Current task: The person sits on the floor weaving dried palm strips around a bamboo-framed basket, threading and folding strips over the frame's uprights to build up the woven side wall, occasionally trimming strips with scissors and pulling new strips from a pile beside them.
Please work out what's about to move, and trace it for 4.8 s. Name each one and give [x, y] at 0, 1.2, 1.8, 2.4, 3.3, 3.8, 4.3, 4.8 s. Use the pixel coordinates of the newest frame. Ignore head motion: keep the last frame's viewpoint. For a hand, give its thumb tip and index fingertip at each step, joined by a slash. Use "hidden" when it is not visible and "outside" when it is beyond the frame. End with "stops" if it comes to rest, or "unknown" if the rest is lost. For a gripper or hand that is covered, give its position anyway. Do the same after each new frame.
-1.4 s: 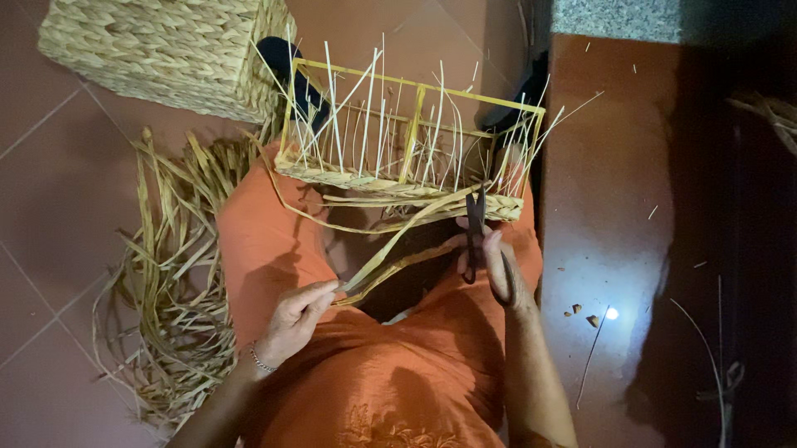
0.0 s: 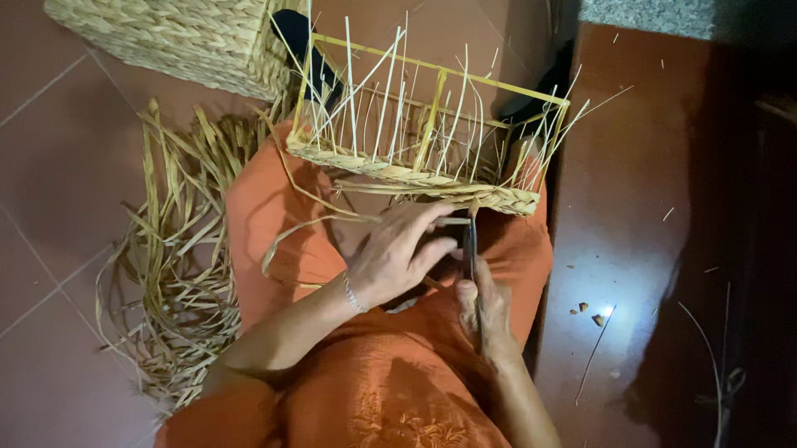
black metal scissors: [472, 268] [601, 300] [593, 309] stops
long dried palm strip: [349, 285] [380, 290] [380, 290] [389, 225] [345, 216] [349, 203] [350, 192] [346, 188]
left hand: [450, 246]/[452, 207] [301, 173]/[300, 158] [253, 181]/[243, 174] [342, 215]/[334, 189] [470, 198]/[465, 193] [474, 198]/[476, 197] [452, 221]/[450, 193] [431, 203]/[423, 197]
right hand: [463, 279]/[458, 250] [580, 296]/[617, 292] [528, 294]/[539, 278] [462, 268]/[465, 265] [497, 199]/[500, 198] [497, 208]/[501, 207] [498, 182]/[509, 172] [490, 188]/[482, 176]

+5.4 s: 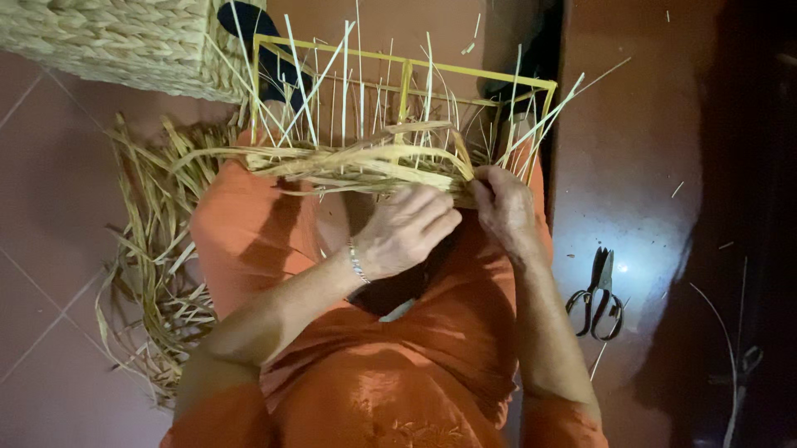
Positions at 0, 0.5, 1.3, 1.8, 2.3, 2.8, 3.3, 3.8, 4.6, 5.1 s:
long dried palm strip: [336, 157] [342, 181] [325, 189] [365, 191] [305, 162] [339, 193] [357, 109] [356, 106] [317, 115] [300, 160]
left hand: [444, 218]/[453, 203] [455, 156]/[453, 156] [394, 189]/[397, 179] [354, 200]/[350, 202] [318, 229]/[318, 185] [379, 203]/[368, 190] [414, 210]/[422, 201] [441, 149]/[441, 146] [423, 200]/[429, 196] [384, 179]/[379, 175]
right hand: [473, 181]/[477, 171] [472, 180]/[474, 172] [453, 186]/[459, 178] [463, 174]/[467, 176] [459, 170]/[470, 155] [451, 194]/[441, 175] [451, 183]/[451, 172] [453, 180]/[454, 175] [444, 176]/[447, 163] [440, 175]/[443, 174]

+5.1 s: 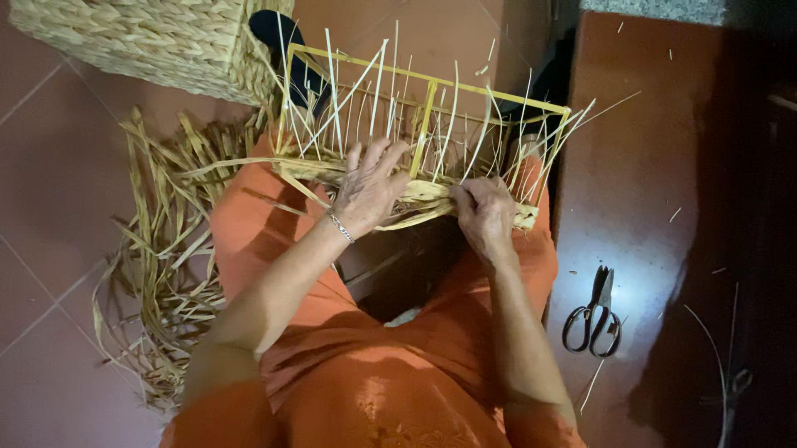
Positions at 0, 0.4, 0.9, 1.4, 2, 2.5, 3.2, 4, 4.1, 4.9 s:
left hand: [402, 189]/[397, 185] [416, 225]/[407, 198] [393, 189]/[386, 184] [416, 187]/[431, 173] [410, 167]/[419, 181] [393, 179]/[421, 142] [383, 213]/[378, 205] [425, 158]/[420, 135] [425, 154]/[420, 136] [432, 122]/[419, 108]
right hand: [456, 189]/[459, 188] [456, 184]/[474, 161] [446, 209]/[444, 188] [453, 190]/[454, 183] [449, 183]/[449, 175] [441, 191]/[442, 183] [442, 177]/[445, 177] [440, 192]/[433, 176] [439, 194]/[431, 176] [438, 195]/[419, 174]

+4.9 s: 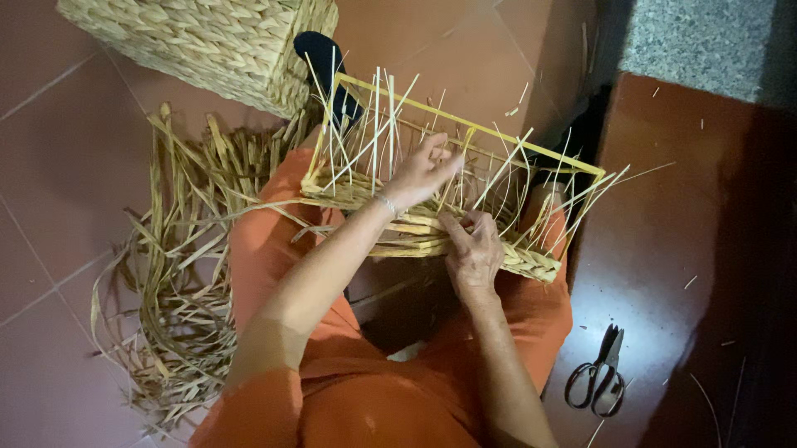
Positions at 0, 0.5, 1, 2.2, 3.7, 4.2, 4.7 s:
left hand: [462, 165]/[450, 146] [467, 137]/[468, 137] [477, 134]/[483, 144] [506, 170]/[507, 163] [574, 161]/[546, 171] [569, 175]/[558, 175] [561, 194]/[565, 176]
right hand: [459, 238]/[444, 216] [459, 239]/[445, 215] [455, 232]/[446, 218] [455, 238]/[457, 224] stops

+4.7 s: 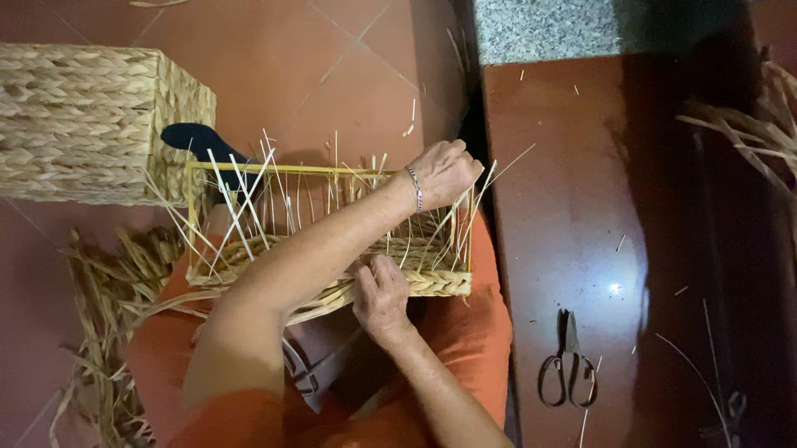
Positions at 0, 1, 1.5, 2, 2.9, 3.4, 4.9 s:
partly woven basket with yellow frame: [331, 231] [346, 224] [345, 222] [349, 221] [345, 224] [320, 226] [337, 222]
left hand: [464, 191]/[461, 173] [345, 155]/[340, 169] [352, 152]/[351, 159] [339, 143]/[327, 155] [288, 151]/[284, 140] [295, 306]/[272, 284] [311, 214]/[313, 188]
right hand: [361, 279]/[356, 263] [363, 262]/[354, 252] [357, 257]/[350, 250] [363, 261]/[352, 250] [362, 255]/[353, 252] [363, 255]/[352, 249] [357, 255]/[361, 243]

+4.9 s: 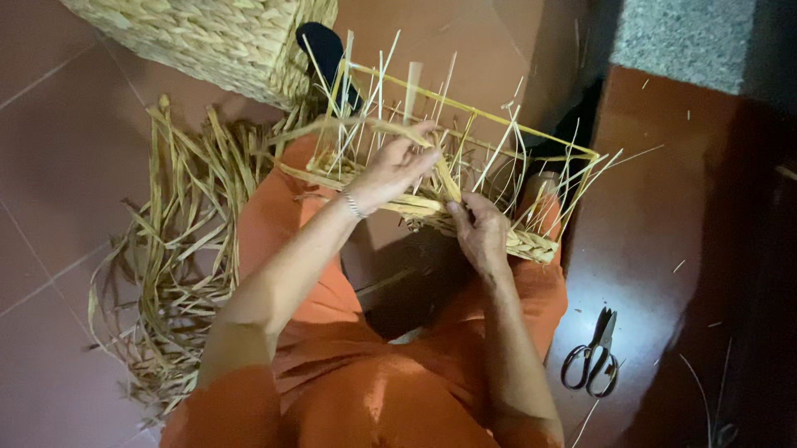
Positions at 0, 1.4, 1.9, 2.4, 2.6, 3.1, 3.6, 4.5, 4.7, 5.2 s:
left hand: [437, 154]/[438, 131] [445, 180]/[441, 181] [423, 171]/[424, 148] [418, 181]/[419, 191] [414, 193]/[406, 196] [414, 204]/[416, 217] [405, 218]/[386, 223] [322, 206]/[314, 195] [280, 180]/[295, 195] [306, 159]/[304, 151]
right hand: [452, 205]/[457, 196] [444, 194]/[447, 191] [454, 192]/[463, 177] [455, 185]/[461, 159] [455, 195]/[455, 183] [441, 194]/[451, 182] [440, 196]/[452, 182] [485, 196]/[499, 175] [550, 232]/[553, 221] [551, 251]/[548, 242]

